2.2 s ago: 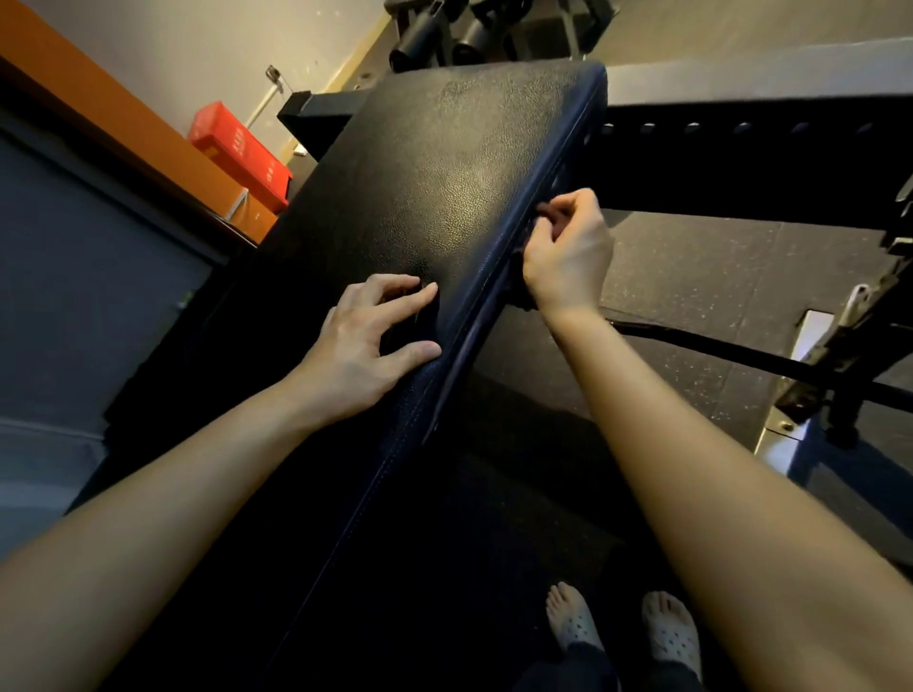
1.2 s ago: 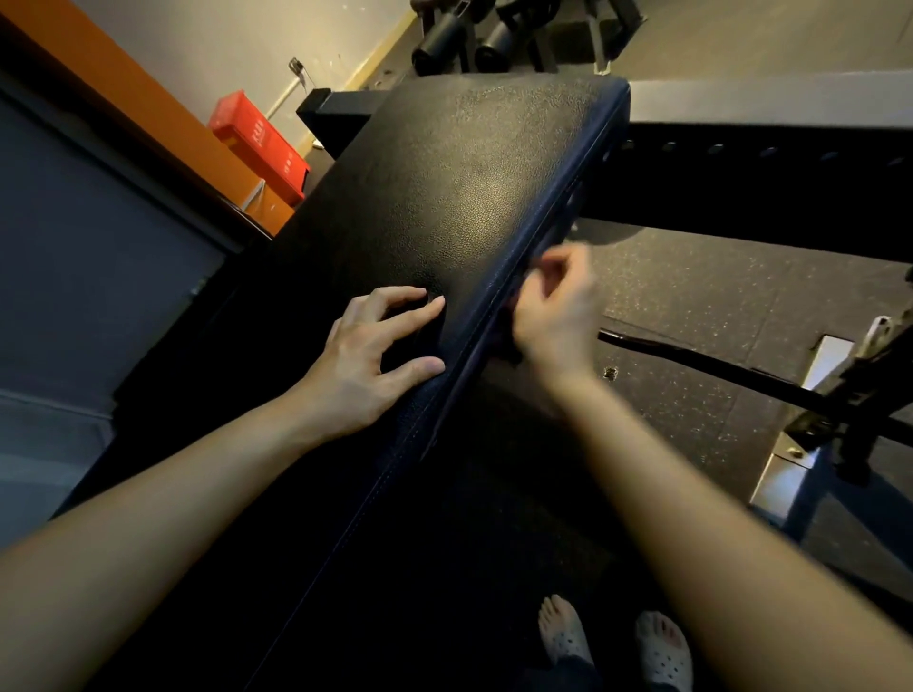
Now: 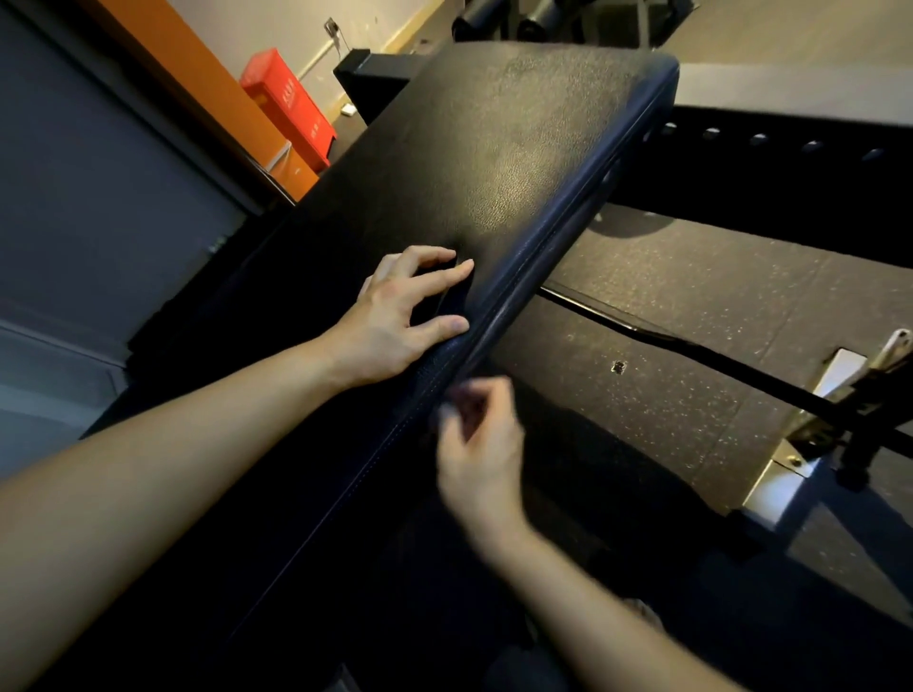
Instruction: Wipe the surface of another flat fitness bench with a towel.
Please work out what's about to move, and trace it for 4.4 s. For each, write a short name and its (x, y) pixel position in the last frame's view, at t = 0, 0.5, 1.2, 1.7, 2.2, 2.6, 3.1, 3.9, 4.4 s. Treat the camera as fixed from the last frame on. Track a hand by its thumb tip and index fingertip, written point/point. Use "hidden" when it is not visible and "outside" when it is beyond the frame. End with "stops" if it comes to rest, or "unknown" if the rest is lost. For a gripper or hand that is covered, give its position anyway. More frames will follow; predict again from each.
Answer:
small reddish-brown towel: (449, 417) (432, 446) (571, 255) (588, 222) (593, 212) (471, 385) (434, 429) (534, 311) (508, 321)
right hand: (446, 404)/(455, 389) (431, 421)/(431, 408) (581, 226)/(584, 217) (597, 201)/(601, 187) (601, 195)/(603, 182) (468, 384)/(465, 369) (419, 438)/(422, 424) (512, 304)/(536, 277) (506, 313)/(520, 291)

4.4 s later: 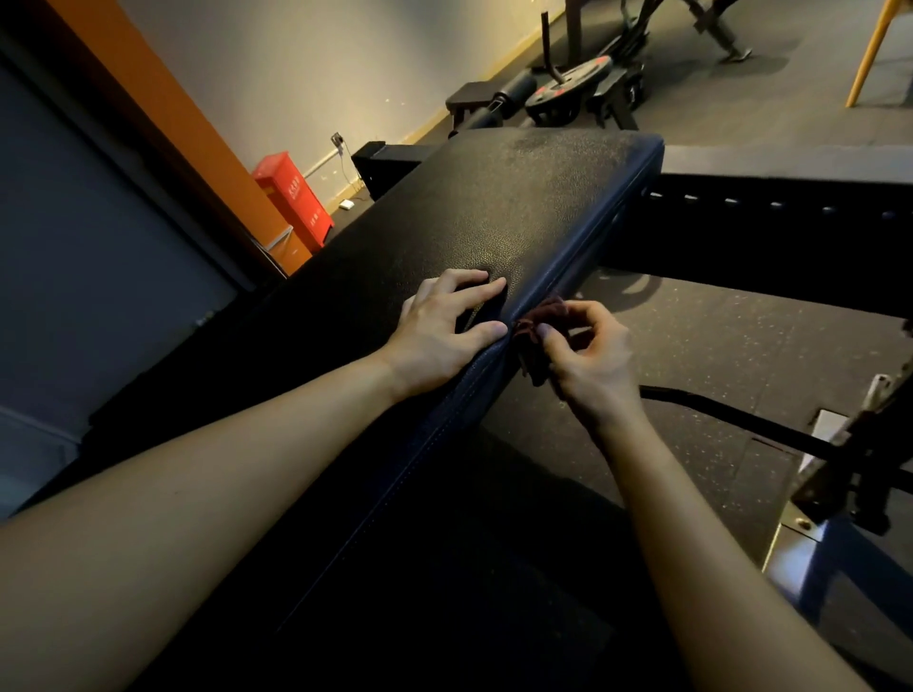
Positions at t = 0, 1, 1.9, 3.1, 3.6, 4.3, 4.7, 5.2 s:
small reddish-brown towel: (539, 334) (539, 335) (590, 249) (593, 250) (621, 230) (613, 244) (637, 215) (625, 221)
left hand: (500, 319)/(502, 276) (501, 319)/(504, 277) (502, 317)/(504, 277) (502, 316)/(506, 277) (504, 314)/(506, 279) (608, 171)/(595, 163) stops
right hand: (538, 326)/(550, 305) (533, 331)/(539, 344) (602, 247)/(611, 256) (603, 240)/(606, 253) (649, 198)/(652, 213) (604, 243)/(613, 253) (642, 201)/(639, 211) (625, 212)/(630, 218)

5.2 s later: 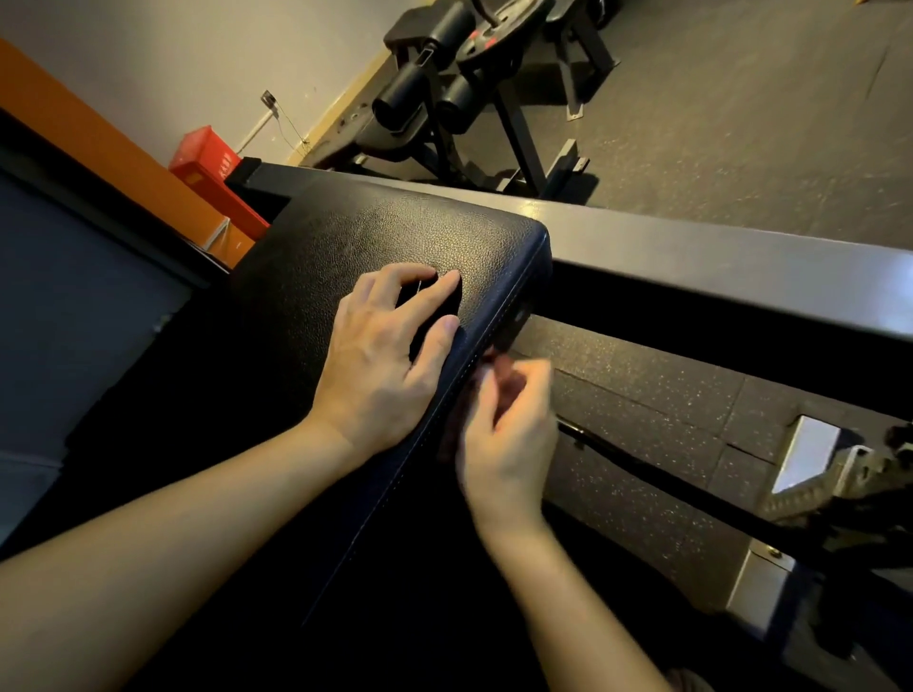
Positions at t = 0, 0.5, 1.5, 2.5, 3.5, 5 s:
small reddish-brown towel: (485, 382) (530, 303) (507, 346) (464, 404) (552, 284) (473, 393)
right hand: (484, 369)/(493, 376) (546, 288)/(549, 297) (520, 317)/(525, 323) (450, 410)/(463, 408) (554, 290)/(566, 276) (466, 394)/(464, 381)

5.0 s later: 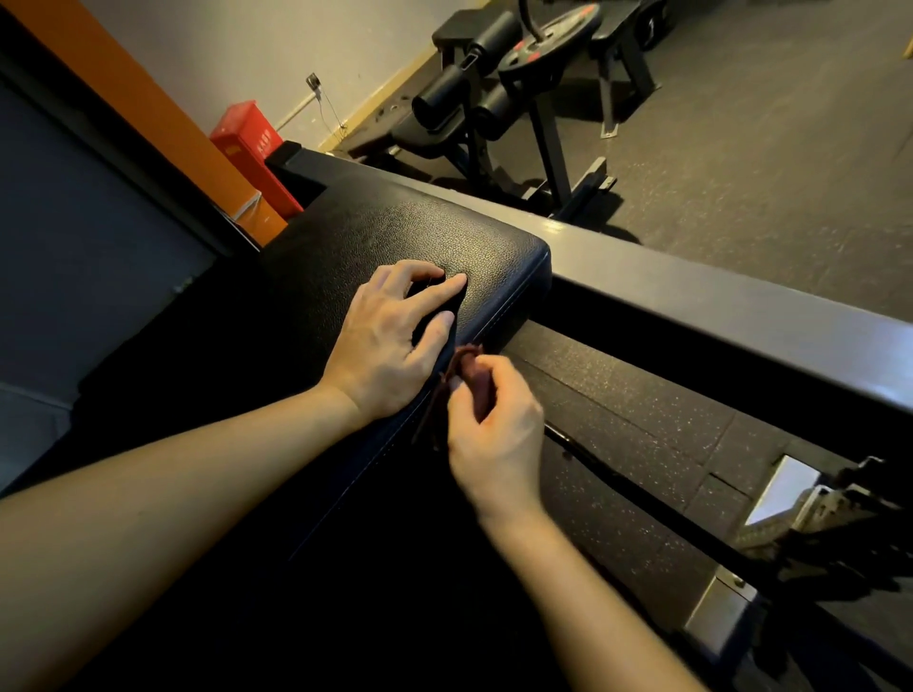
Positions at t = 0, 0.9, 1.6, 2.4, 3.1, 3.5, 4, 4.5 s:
small reddish-brown towel: (464, 382) (458, 432) (620, 233) (521, 225) (593, 192) (487, 196) (415, 182) (472, 195)
left hand: (447, 311)/(458, 278) (446, 314)/(457, 281) (555, 264)/(483, 235) (539, 282)/(479, 239) (521, 246)/(481, 235) (497, 211)/(440, 226) (488, 227)/(442, 226) (488, 233)/(443, 231)
right hand: (457, 382)/(457, 371) (447, 406)/(448, 399) (620, 219)/(601, 201) (509, 206)/(499, 205) (588, 173)/(590, 163) (497, 203)/(491, 196) (424, 177)/(412, 174) (477, 193)/(470, 190)

